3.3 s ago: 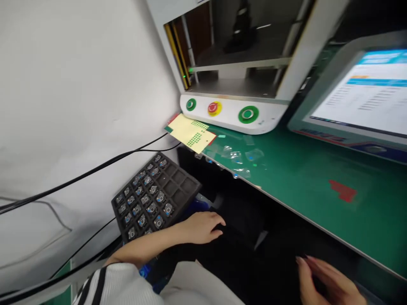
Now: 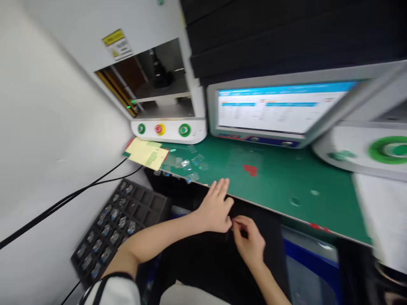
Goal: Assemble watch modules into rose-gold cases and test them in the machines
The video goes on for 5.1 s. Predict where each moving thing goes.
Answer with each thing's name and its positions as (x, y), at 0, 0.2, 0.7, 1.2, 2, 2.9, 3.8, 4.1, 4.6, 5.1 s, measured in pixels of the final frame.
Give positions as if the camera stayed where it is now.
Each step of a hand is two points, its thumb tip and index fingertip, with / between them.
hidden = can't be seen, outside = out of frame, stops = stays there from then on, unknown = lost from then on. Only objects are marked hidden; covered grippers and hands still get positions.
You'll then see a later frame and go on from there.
rose-gold smartwatch: (129, 190) (129, 190) (129, 190) (129, 190) hidden (129, 190) (205, 225) (212, 229) (226, 232) (218, 250)
clear protective film with blue dot: (194, 191) (219, 188) stops
clear protective film with blue dot: hidden hidden hidden (124, 189) (238, 186) (243, 190) stops
left hand: (227, 214)/(230, 206) (179, 185)/(180, 185) (131, 186)/(127, 186) (124, 180)/(120, 180) (245, 200)/(246, 197) (131, 184)/(127, 184) (207, 232)/(207, 207) (221, 242)/(213, 214) (227, 239)/(225, 236) (225, 279)/(230, 234)
right hand: (233, 220)/(232, 221) (230, 221)/(232, 222) (221, 218)/(224, 221) (222, 219)/(224, 220) (230, 215)/(229, 213) (220, 216)/(224, 217) (208, 229)/(211, 224) (217, 239)/(214, 228) (234, 240)/(241, 220) (228, 245)/(218, 246)

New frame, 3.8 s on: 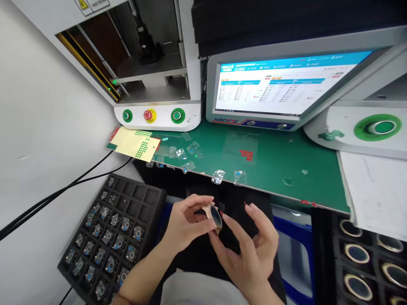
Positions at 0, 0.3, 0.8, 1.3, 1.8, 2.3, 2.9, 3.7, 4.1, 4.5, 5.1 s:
rose-gold smartwatch: (214, 218) (222, 222) (237, 223) (233, 245) (235, 245) (238, 231) (247, 241) (253, 244) (255, 244) (254, 251) (239, 235)
left hand: (217, 226)/(214, 199) (233, 234)/(223, 205) (241, 231)/(235, 227) (248, 279)/(248, 226) (234, 245)/(238, 251) (246, 263)/(246, 213) (254, 259)/(260, 222) (257, 257)/(267, 226) (258, 256)/(271, 226) (260, 265)/(273, 229) (238, 223)/(247, 238)
right hand: (215, 221)/(220, 216) (226, 231)/(222, 220) (246, 230)/(253, 209) (242, 237)/(229, 239) (238, 247)/(233, 240) (285, 245)/(294, 252) (264, 253)/(264, 263) (263, 251)/(266, 266) (265, 248)/(266, 265) (265, 257)/(269, 256) (285, 244)/(286, 230)

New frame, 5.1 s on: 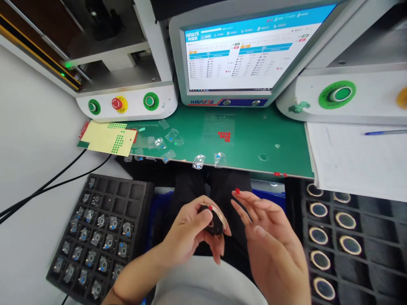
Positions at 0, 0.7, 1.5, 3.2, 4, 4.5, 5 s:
rose-gold smartwatch: (212, 219) (221, 231) (249, 258) (214, 216) (190, 128) (191, 137) (191, 137)
left hand: (210, 208)/(220, 221) (225, 232)/(235, 240) (252, 265)/(268, 267) (227, 189)/(211, 205) (197, 127)/(194, 126) (159, 190)/(168, 191) (98, 202)/(93, 201)
right hand: (254, 221)/(255, 207) (227, 230)/(231, 220) (252, 243)/(257, 245) (225, 196)/(228, 193) (209, 194)/(206, 194) (242, 210)/(237, 208) (233, 207)/(229, 204)

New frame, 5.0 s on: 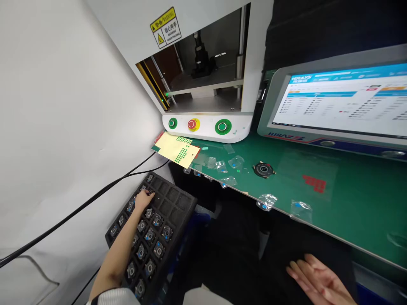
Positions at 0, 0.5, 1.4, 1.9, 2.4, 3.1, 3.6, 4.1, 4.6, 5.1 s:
rose-gold smartwatch: (148, 193) (148, 189) (295, 281) (299, 294) (302, 298) (301, 278) (316, 297) (323, 302) (310, 289) outside
clear protective film: hidden hidden hidden (284, 284) (285, 291) outside (320, 304) outside (311, 285) (349, 294)
left hand: (153, 192)/(150, 189) (152, 187)/(148, 186) (285, 293)/(293, 280) (290, 272)/(316, 278) (282, 259)/(330, 298) (295, 253)/(330, 276) (300, 263)/(348, 298) (342, 304)/outside (318, 276)/(345, 284) outside/(358, 304)
right hand: (322, 283)/(310, 272) (315, 282)/(306, 271) (302, 286)/(344, 279) outside (317, 293)/(349, 283) outside (327, 297)/outside (337, 294)/outside outside outside

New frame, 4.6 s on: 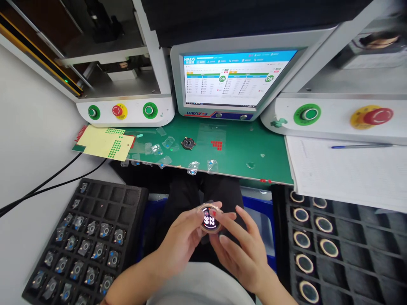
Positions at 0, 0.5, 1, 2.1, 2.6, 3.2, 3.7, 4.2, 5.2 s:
rose-gold smartwatch: (211, 219) (222, 220) (217, 223) (219, 225) (221, 228) (222, 223) (229, 231) (224, 230) (229, 239)
clear protective film: (211, 217) (224, 210) (219, 214) (222, 216) (224, 218) (223, 216) hidden hidden hidden
left hand: (209, 208)/(224, 205) (225, 231)/(228, 213) (216, 226)/(216, 223) (209, 233)/(225, 221) unknown
right hand: (216, 236)/(211, 246) (230, 222)/(256, 207) (247, 233)/(288, 227) (225, 237)/(239, 222) (228, 240)/(242, 225) (222, 234)/(223, 197) (235, 234)/(233, 218) (230, 231)/(226, 229) (233, 229)/(237, 237)

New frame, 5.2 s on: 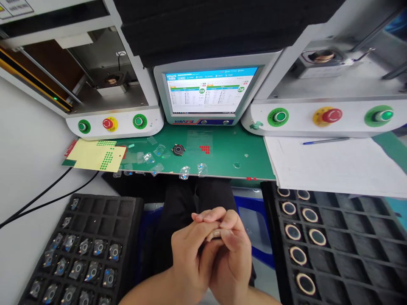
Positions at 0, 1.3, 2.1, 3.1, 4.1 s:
rose-gold smartwatch: (216, 235) (219, 220) (222, 142) (227, 140) (227, 140)
left hand: (217, 233)/(229, 237) (221, 205)/(228, 218) (177, 200)/(177, 200) (173, 189)/(172, 191) (181, 143)/(181, 141)
right hand: (218, 225)/(222, 231) (227, 221)/(230, 199) (223, 128)/(222, 128) (217, 160)/(213, 158) (240, 145)/(237, 140)

